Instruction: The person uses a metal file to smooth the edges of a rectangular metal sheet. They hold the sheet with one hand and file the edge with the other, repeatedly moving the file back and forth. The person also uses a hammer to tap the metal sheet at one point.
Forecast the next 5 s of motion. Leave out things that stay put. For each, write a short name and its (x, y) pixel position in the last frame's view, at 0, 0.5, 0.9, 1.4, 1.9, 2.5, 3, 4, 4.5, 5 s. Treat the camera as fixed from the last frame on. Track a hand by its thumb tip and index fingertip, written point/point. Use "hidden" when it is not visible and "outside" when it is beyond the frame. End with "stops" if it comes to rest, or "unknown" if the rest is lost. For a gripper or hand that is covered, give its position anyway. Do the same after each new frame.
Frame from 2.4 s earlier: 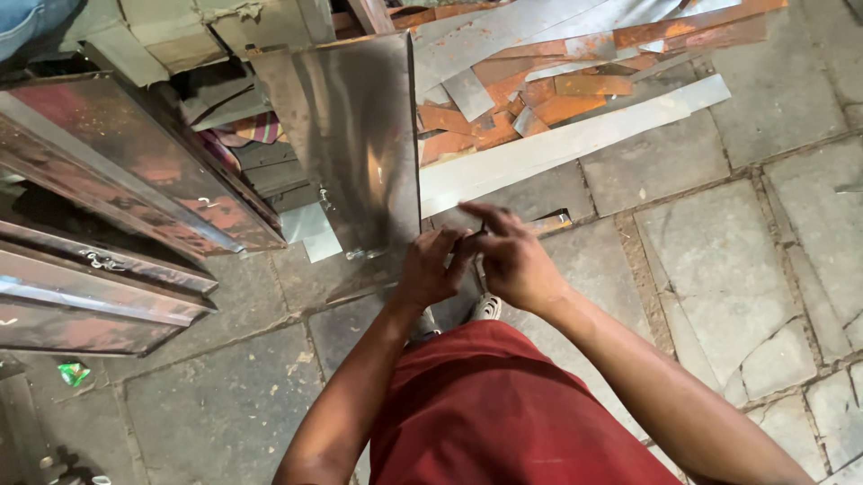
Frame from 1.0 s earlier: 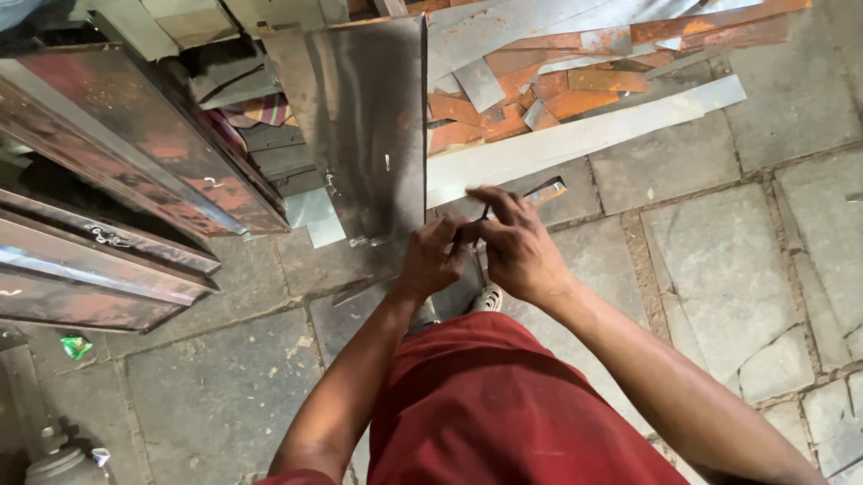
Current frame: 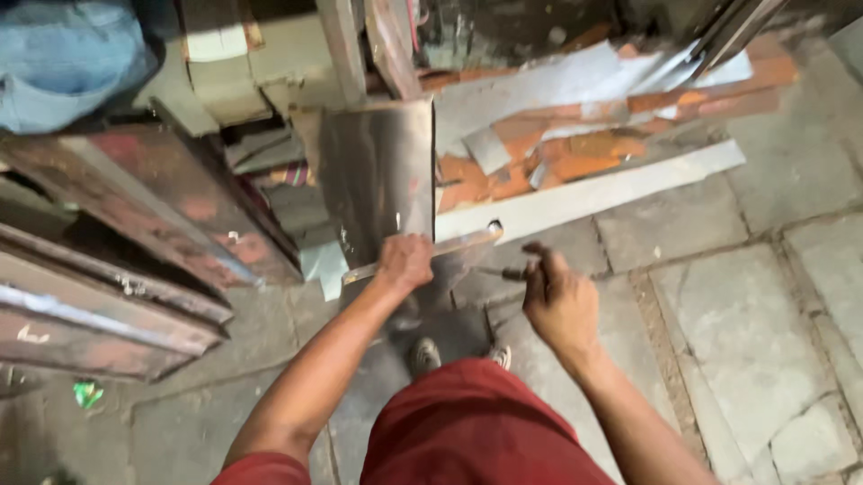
dark grey metal panel: (421, 269) (371, 233) (381, 217) (375, 216) (375, 216) (375, 216) hidden hidden hidden hidden
rusty reddish metal panel: (392, 51) (392, 51) (392, 51) (400, 60) (451, 42) (523, 70) (654, 225) (747, 349) (718, 357) (759, 372)
small T-handled metal hand tool: (512, 273) (545, 267) (586, 214) (628, 176) (619, 161) (640, 212) (705, 327) (711, 477) outside outside
left hand: (426, 265)/(423, 245) (349, 198)/(342, 184) (351, 194)/(322, 143) (343, 104)/(317, 105) (450, 99)/(439, 59) (547, 98)/(540, 76) (659, 285)/(658, 276) (690, 457)/(703, 470) (642, 459)/(647, 460) outside
right hand: (534, 262)/(529, 247) (565, 259)/(562, 242) (604, 201)/(596, 186) (648, 166)/(640, 152) (637, 157)/(635, 143) (644, 215)/(640, 214) (700, 329)/(707, 325) (727, 484)/outside outside outside

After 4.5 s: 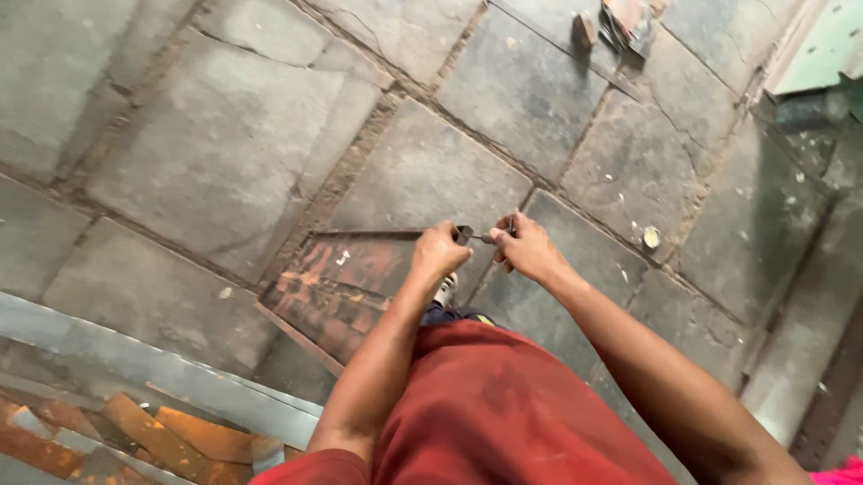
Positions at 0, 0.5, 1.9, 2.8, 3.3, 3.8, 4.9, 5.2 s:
small T-handled metal hand tool: (491, 238) (513, 232) (492, 238) (493, 237) (494, 235) stops
left hand: (468, 247)/(458, 232) (504, 243)/(500, 229) (470, 240)/(457, 230) (467, 241)/(467, 229) (468, 235)/(470, 224) stops
right hand: (489, 227)/(492, 223) (514, 237)/(518, 202) (498, 238)/(508, 215) (505, 235)/(516, 209) (509, 230)/(517, 205) (504, 217)/(515, 202) (498, 207)/(506, 206) (501, 249)/(507, 212)

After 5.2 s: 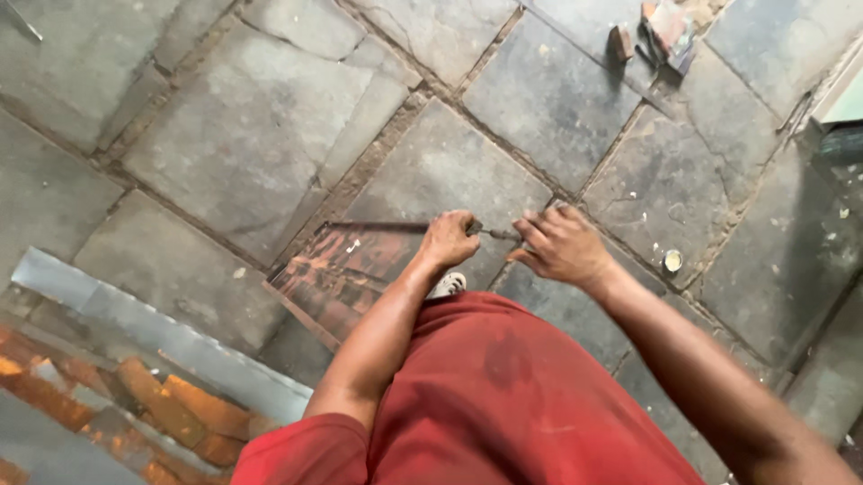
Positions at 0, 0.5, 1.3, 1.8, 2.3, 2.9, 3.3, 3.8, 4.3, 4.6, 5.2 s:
rusty reddish metal panel: (351, 276) (352, 272) (350, 271) (348, 272) (347, 272) (342, 270) (336, 267) stops
small T-handled metal hand tool: (500, 234) (492, 229) (490, 226) (488, 224) (487, 223) (484, 224) (476, 221) (469, 217) (479, 225) stops
left hand: (476, 235)/(477, 228) (469, 229)/(469, 223) (468, 229)/(467, 221) (466, 226)/(468, 218) (463, 228)/(466, 219) (472, 229)/(470, 218) (469, 231)/(462, 219) (464, 230)/(461, 217) (467, 230)/(462, 220) (467, 231)/(464, 215) (469, 230)/(458, 214)
right hand: (507, 256)/(516, 219) (497, 251)/(504, 218) (503, 230)/(513, 199) (499, 245)/(507, 203) (500, 230)/(515, 217) (489, 234)/(483, 210) (484, 232)/(482, 211) (481, 230)/(468, 216) (490, 222)/(491, 207) (481, 232)/(472, 219) (478, 229)/(481, 214)

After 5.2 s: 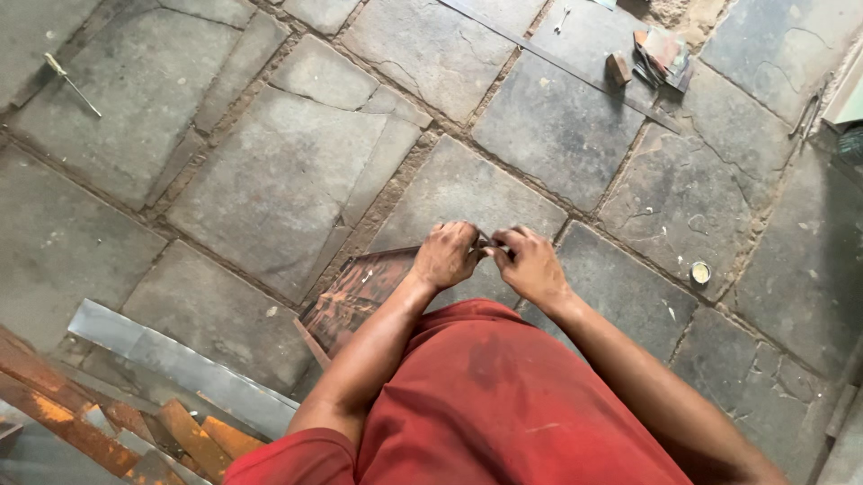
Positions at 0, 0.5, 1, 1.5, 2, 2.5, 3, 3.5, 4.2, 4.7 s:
rusty reddish metal panel: (360, 296) (360, 296) (360, 294) (359, 294) (358, 297) (412, 276) (398, 240) (562, 213) (528, 251) (517, 248)
small T-handled metal hand tool: (491, 247) (485, 241) (488, 247) (488, 243) (499, 241) (509, 226) (473, 197) (493, 214) (520, 239) (510, 238)
left hand: (487, 251)/(475, 237) (481, 254)/(476, 240) (479, 250)/(473, 243) (482, 256)/(480, 238) (472, 254)/(462, 236) (388, 318)/(383, 306) (106, 235)/(20, 218) (557, 214)/(567, 208) (479, 240)/(488, 225) (493, 250)/(487, 222)
right hand: (495, 248)/(497, 235) (497, 244)/(488, 235) (493, 252)/(499, 229) (490, 253)/(486, 241) (498, 240)/(494, 227) (502, 225)/(501, 217) (480, 192)/(465, 188) (428, 231)/(430, 230) (532, 249)/(532, 231) (530, 243)/(529, 227)

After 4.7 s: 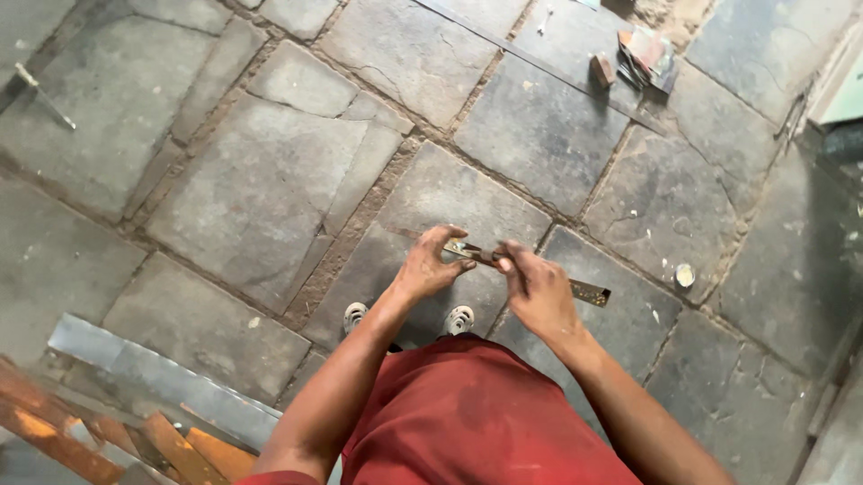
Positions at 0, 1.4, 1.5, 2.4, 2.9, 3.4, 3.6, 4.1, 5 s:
rusty reddish metal panel: (492, 263) (451, 208) (446, 207) (443, 212) (442, 215) (439, 217) (440, 212) stops
small T-handled metal hand tool: (483, 256) (404, 164) (397, 159) (396, 152) (390, 155) (390, 173) (390, 180) (388, 171) (389, 165)
left hand: (470, 263)/(464, 235) (427, 170)/(400, 163) (421, 168)/(394, 163) (404, 154)/(392, 152) (404, 159)/(392, 154) (402, 174)/(383, 173) (404, 178)/(379, 186) (405, 168)/(380, 178) (402, 167)/(377, 179)
right hand: (502, 260)/(501, 244) (421, 153)/(406, 160) (393, 152)/(394, 151) (370, 149)/(363, 141) (376, 167)/(358, 149) (380, 170)/(360, 159) (397, 181)/(357, 165) (383, 174)/(347, 156) (376, 154)/(365, 142)

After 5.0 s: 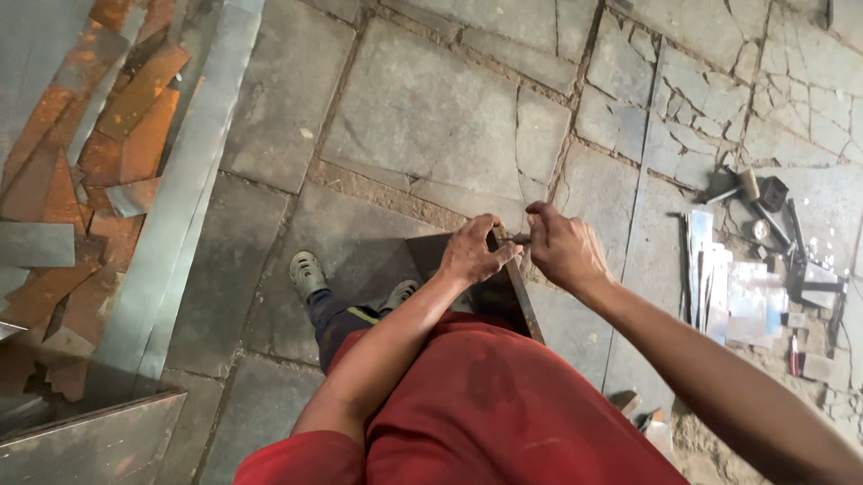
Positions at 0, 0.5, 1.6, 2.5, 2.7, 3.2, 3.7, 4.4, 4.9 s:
right hand: (530, 224)/(534, 211) (522, 232)/(533, 210) (519, 229)/(534, 214) (514, 210)/(513, 209) (526, 259)/(523, 220) (521, 239)/(518, 203) (519, 213)/(522, 211) (528, 250)/(522, 209) (530, 244)/(529, 209)

